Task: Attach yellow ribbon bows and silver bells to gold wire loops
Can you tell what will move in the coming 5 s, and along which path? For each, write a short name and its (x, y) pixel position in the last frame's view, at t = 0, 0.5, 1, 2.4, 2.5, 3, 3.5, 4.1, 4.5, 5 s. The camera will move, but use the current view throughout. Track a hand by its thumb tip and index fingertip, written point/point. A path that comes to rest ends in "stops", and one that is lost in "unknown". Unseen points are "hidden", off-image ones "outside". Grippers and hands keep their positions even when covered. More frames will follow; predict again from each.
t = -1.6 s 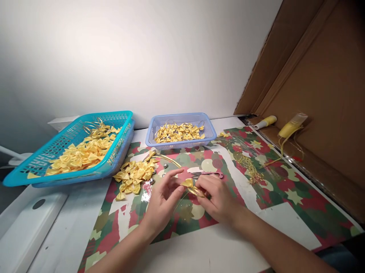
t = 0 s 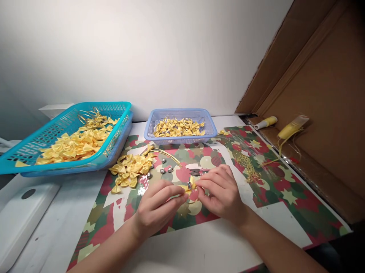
yellow ribbon bow with bell and gold loop: (190, 187) (192, 186) (181, 153) hidden hidden hidden hidden hidden hidden hidden
thin gold wire strand: hidden hidden (181, 194) (181, 194) (181, 194) (181, 201) (172, 198) (178, 182) (177, 186) (176, 187)
left hand: (183, 196)/(188, 203) (184, 195)/(189, 201) (181, 152)/(175, 155) (157, 187)/(160, 186) (159, 192)/(165, 190) (169, 196)/(173, 190) (168, 194)/(174, 193) (174, 186)/(166, 203) (173, 188)/(164, 204) (165, 177)/(171, 182)
right hand: (202, 185)/(195, 188) (205, 184)/(202, 190) (206, 171)/(203, 173) (193, 190)/(193, 192) (193, 189)/(195, 195) (186, 192)/(189, 195) (172, 197)/(176, 203) (179, 178)/(178, 172) (179, 182)/(178, 182) (179, 189)/(180, 195)

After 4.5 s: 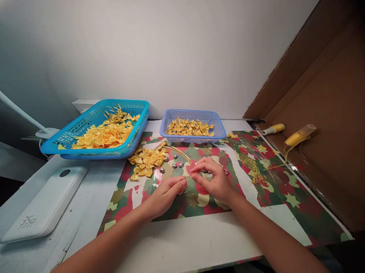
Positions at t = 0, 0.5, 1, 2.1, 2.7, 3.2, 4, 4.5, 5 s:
thin gold wire strand: (188, 179) (187, 180) (189, 183) (186, 184) (187, 183) (186, 183) (186, 176) (188, 177) (181, 185)
left hand: (187, 179)/(177, 192) (180, 168)/(184, 174) (192, 184)/(193, 189) (184, 178)/(180, 188) (186, 184)/(179, 192) (185, 179)/(180, 188) (180, 174)/(186, 178) (186, 181)/(186, 182) (179, 178)/(183, 177)
right hand: (192, 174)/(191, 175) (191, 180)/(192, 185) (192, 178)/(191, 183) (188, 181)/(191, 186) (189, 178)/(191, 185) (190, 180)/(186, 182) (192, 176)/(192, 181) (195, 173)/(192, 175) (188, 189)/(182, 171)

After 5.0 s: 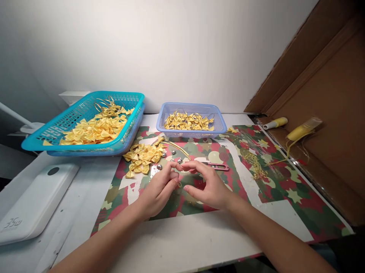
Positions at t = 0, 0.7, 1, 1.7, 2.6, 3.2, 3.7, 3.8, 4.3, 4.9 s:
thin gold wire strand: (180, 182) (182, 190) (183, 189) (184, 184) (177, 183) (178, 181) (179, 180) (178, 179) (177, 180) (179, 173)
left hand: (177, 175)/(181, 174) (177, 174)/(181, 174) (174, 171)/(177, 170) (182, 179)/(179, 191) (177, 172)/(179, 173) (180, 172)/(180, 172) (175, 170)/(177, 174) (173, 168)/(175, 173) (170, 172)/(171, 173) (170, 165)/(174, 165)
right hand: (187, 187)/(180, 168) (179, 185)/(182, 187) (181, 186)/(183, 187) (184, 184)/(184, 179) (179, 183)/(175, 186) (177, 179)/(177, 189) (185, 182)/(185, 192) (186, 182)/(186, 193) (187, 183)/(188, 194) (189, 177)/(188, 187)

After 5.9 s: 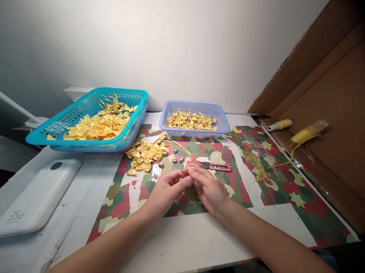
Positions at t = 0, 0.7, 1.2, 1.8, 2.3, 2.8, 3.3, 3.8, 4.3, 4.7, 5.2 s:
thin gold wire strand: (190, 177) (190, 178) (188, 179) (184, 183) (182, 179) (181, 178) (185, 178) (189, 178) stops
left hand: (195, 176)/(195, 175) (193, 176)/(194, 176) (192, 179)/(192, 178) (188, 172)/(186, 179) (185, 166)/(184, 174) (183, 165)/(182, 171) (187, 187)/(199, 171) (186, 178)/(182, 192) (186, 178)/(181, 192) (186, 177)/(181, 191) (188, 180)/(183, 193)
right hand: (189, 169)/(183, 174) (189, 170)/(184, 176) (189, 170)/(186, 176) (184, 181)/(179, 190) (187, 183)/(183, 194) (188, 184)/(184, 194) (192, 182)/(190, 188) (194, 185)/(190, 181) (197, 179)/(194, 183) (199, 177)/(195, 182) (195, 181)/(192, 184)

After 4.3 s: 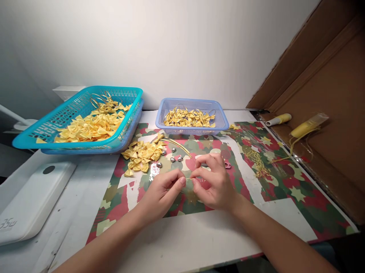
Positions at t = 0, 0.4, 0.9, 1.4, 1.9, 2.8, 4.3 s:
thin gold wire strand: (189, 179) (189, 178) (188, 179) (188, 178) (189, 177) (189, 178) (182, 171)
pink-handled thread snips: (226, 165) (226, 165) (226, 165) (226, 165) (226, 165) (226, 165) (190, 172)
left hand: (185, 177)/(180, 191) (184, 176)/(180, 191) (187, 179)/(182, 193) (185, 178)/(179, 192) (183, 177)/(178, 191) (184, 177)/(177, 191) (177, 169)/(178, 180)

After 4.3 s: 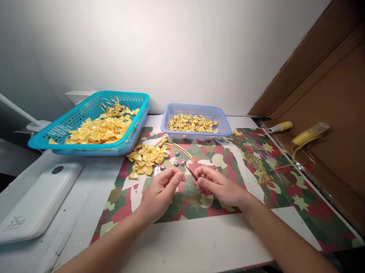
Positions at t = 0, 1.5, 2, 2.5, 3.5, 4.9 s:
thin gold wire strand: (186, 175) hidden hidden hidden hidden (210, 178)
pink-handled thread snips: (194, 176) (219, 166) stops
left hand: (182, 173)/(182, 184) (155, 127)/(155, 143) (117, 67)/(113, 90) (166, 127)/(165, 156) (226, 269)/outside (177, 172)/(180, 166)

